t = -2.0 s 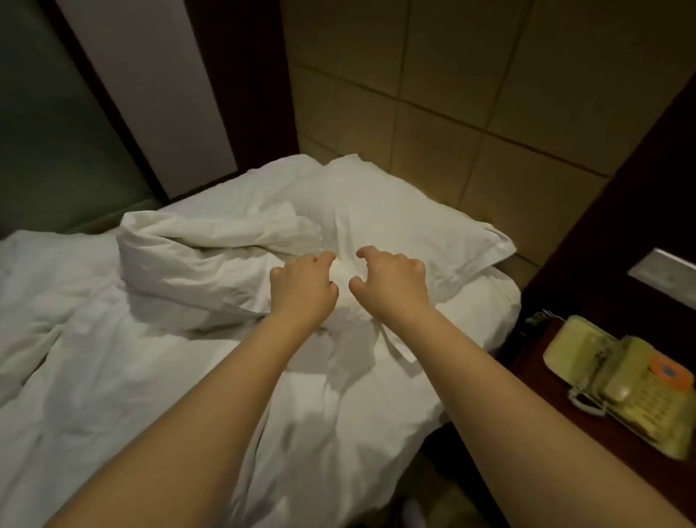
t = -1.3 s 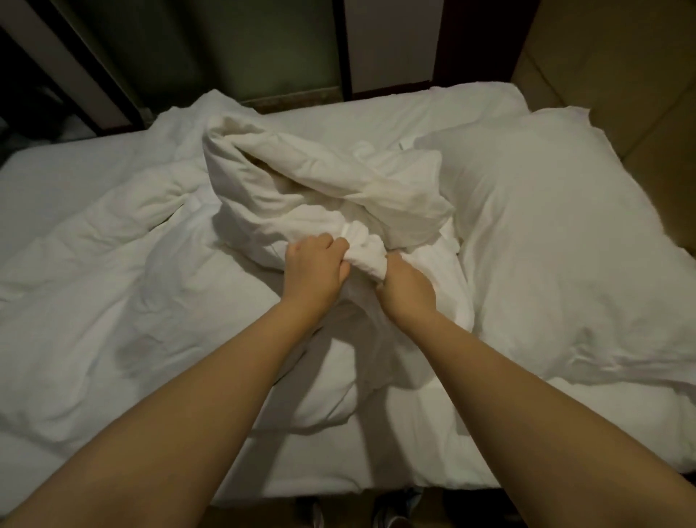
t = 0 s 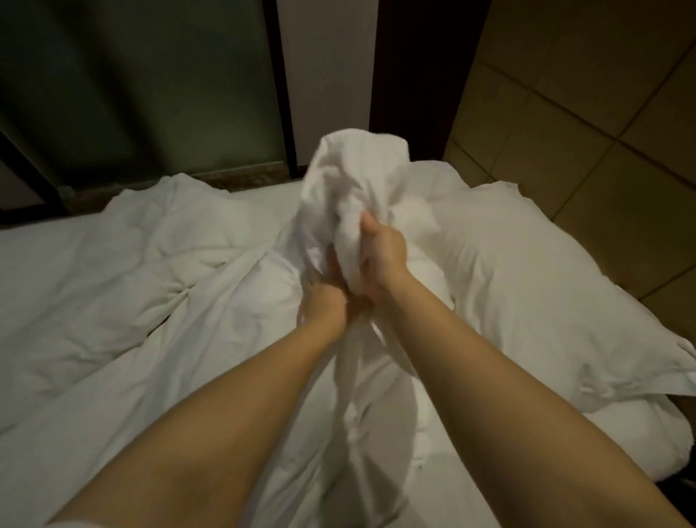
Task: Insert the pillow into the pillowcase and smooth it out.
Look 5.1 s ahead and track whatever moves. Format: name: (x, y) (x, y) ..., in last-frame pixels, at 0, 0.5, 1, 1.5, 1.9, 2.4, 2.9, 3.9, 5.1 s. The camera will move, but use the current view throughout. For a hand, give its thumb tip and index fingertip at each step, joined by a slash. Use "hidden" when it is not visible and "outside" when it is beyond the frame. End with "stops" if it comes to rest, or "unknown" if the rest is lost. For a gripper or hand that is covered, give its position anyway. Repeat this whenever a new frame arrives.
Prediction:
white duvet in its cover: (261, 305) (210, 276) (205, 329) (247, 360) (238, 377) (209, 416) (142, 497) (226, 344) (124, 348)
left hand: (363, 286)/(330, 250) (49, 127)/(39, 134) (302, 332)/(277, 291) (381, 452)/(338, 404) (303, 466)/(297, 448) outside/(166, 514) outside (310, 323)/(243, 299) outside
right hand: (359, 214)/(349, 217) (244, 264)/(289, 233) (349, 345)/(389, 321) (366, 399)/(360, 401) (357, 447)/(360, 405) outside outside (280, 387)/(272, 387) outside

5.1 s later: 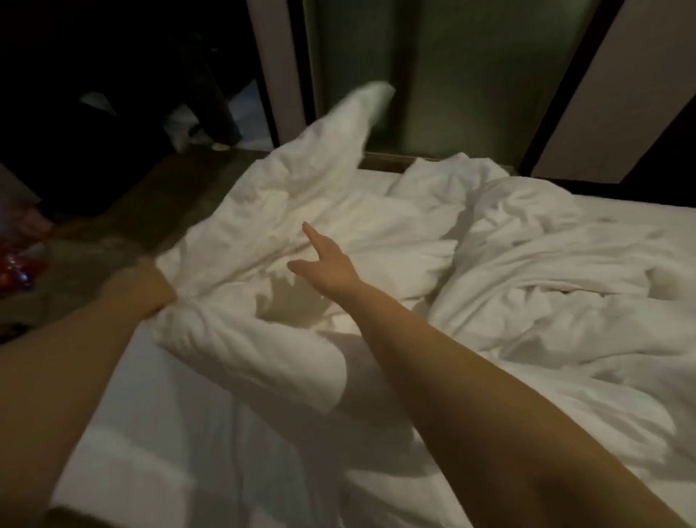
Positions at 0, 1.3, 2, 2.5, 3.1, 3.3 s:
white duvet in its cover: (402, 294) (504, 333) outside outside (679, 386) outside
left hand: (176, 285)/(157, 270) (591, 263)/(567, 263) outside outside outside outside
right hand: (288, 257)/(306, 222) (632, 358)/(678, 367) unknown

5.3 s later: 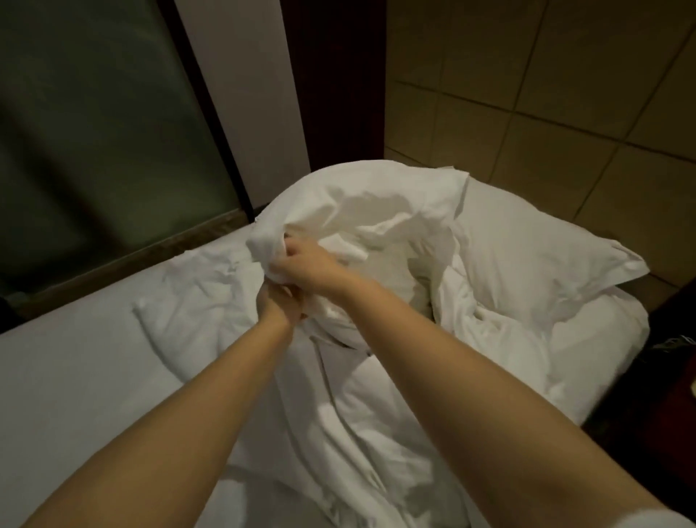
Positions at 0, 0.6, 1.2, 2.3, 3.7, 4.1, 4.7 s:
white duvet in its cover: (348, 327) (349, 333) (338, 322) (250, 357) (323, 311) (329, 314) (338, 316)
left hand: (298, 286)/(289, 277) (294, 275)/(302, 318) (290, 294)/(277, 278) (246, 275)/(224, 283) (319, 338)/(330, 337) (327, 335)/(338, 338) (420, 317)/(407, 329)
right hand: (268, 262)/(263, 258) (408, 311)/(397, 299) (380, 369)/(349, 334) (308, 346)/(316, 312) unknown

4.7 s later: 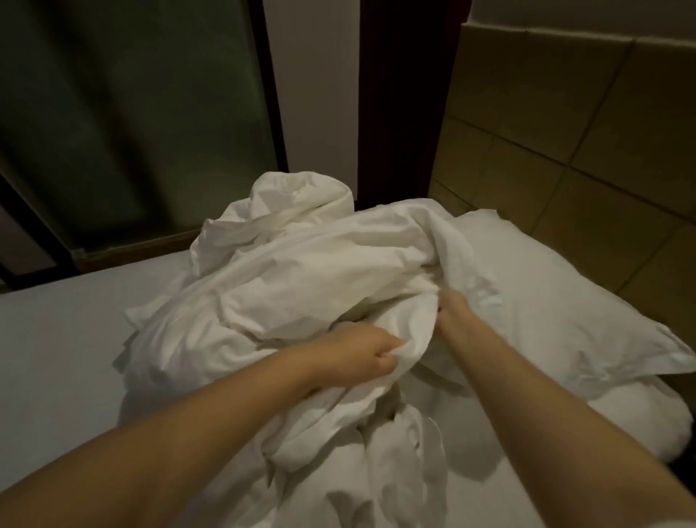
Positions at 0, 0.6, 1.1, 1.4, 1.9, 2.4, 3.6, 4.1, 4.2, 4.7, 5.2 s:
white duvet in its cover: (315, 337) (505, 366) (496, 379) (503, 349) (474, 286) (348, 312) (431, 311) (388, 298) (398, 289) (372, 282) (359, 281)
left hand: (399, 358)/(382, 367) (452, 313)/(431, 268) (456, 348)/(439, 286) (440, 321)/(420, 268) (332, 187)/(331, 196) (294, 224)/(285, 193) (454, 279)/(453, 281) (354, 209)/(314, 212) (393, 195)/(377, 175) (354, 224)/(359, 212) (327, 218)/(302, 216)
right hand: (429, 289)/(419, 287) outside/(688, 331) (601, 387)/(624, 402) (593, 308)/(599, 319) (463, 188)/(463, 184) (361, 282)/(364, 274) (500, 307)/(505, 315) unknown

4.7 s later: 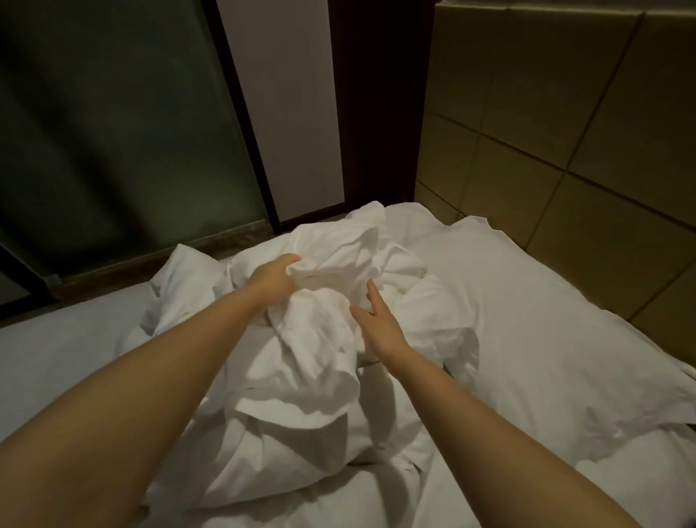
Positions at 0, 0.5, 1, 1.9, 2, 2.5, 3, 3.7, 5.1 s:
white duvet in its cover: (304, 370) (303, 348) (310, 350) (398, 377) (402, 384) (427, 378) (414, 361) (438, 343) (342, 409)
left hand: (293, 279)/(301, 259) (267, 264)/(243, 260) (398, 292)/(394, 264) (542, 508)/(541, 506) (557, 495)/(555, 501) (469, 363)/(430, 329) (428, 320)/(391, 331) (428, 286)/(440, 251) (275, 426)/(259, 376)
right hand: (350, 302)/(366, 276) (342, 342)/(377, 305) (425, 338)/(463, 349) (507, 400)/(538, 392) (511, 414)/(544, 402) (479, 363)/(506, 316) (458, 350)/(447, 348) (574, 273)/(591, 240) (270, 419)/(270, 380)

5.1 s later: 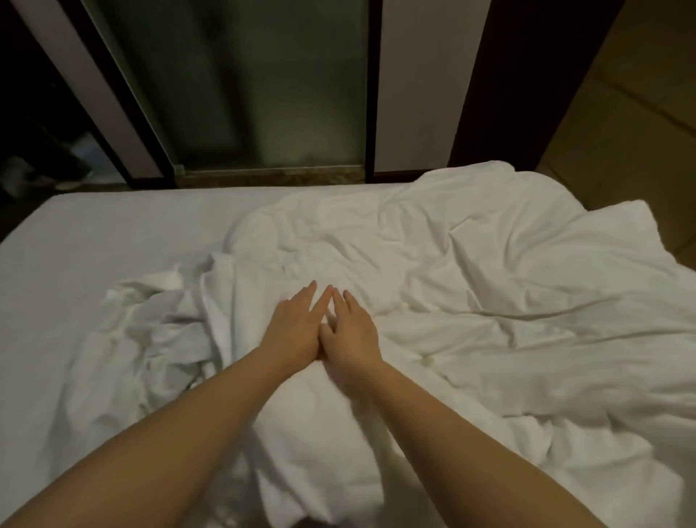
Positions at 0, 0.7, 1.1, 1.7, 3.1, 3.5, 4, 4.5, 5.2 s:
white duvet in its cover: (391, 337) (279, 393) (275, 383) (60, 461) outside outside outside outside outside
left hand: (327, 327)/(326, 280) (129, 470)/(115, 396) (116, 466)/(115, 428) outside/(15, 464) outside outside outside outside outside
right hand: (326, 317)/(334, 287) (161, 515)/(196, 460) (117, 521)/(187, 518) outside/(82, 519) outside outside outside outside outside

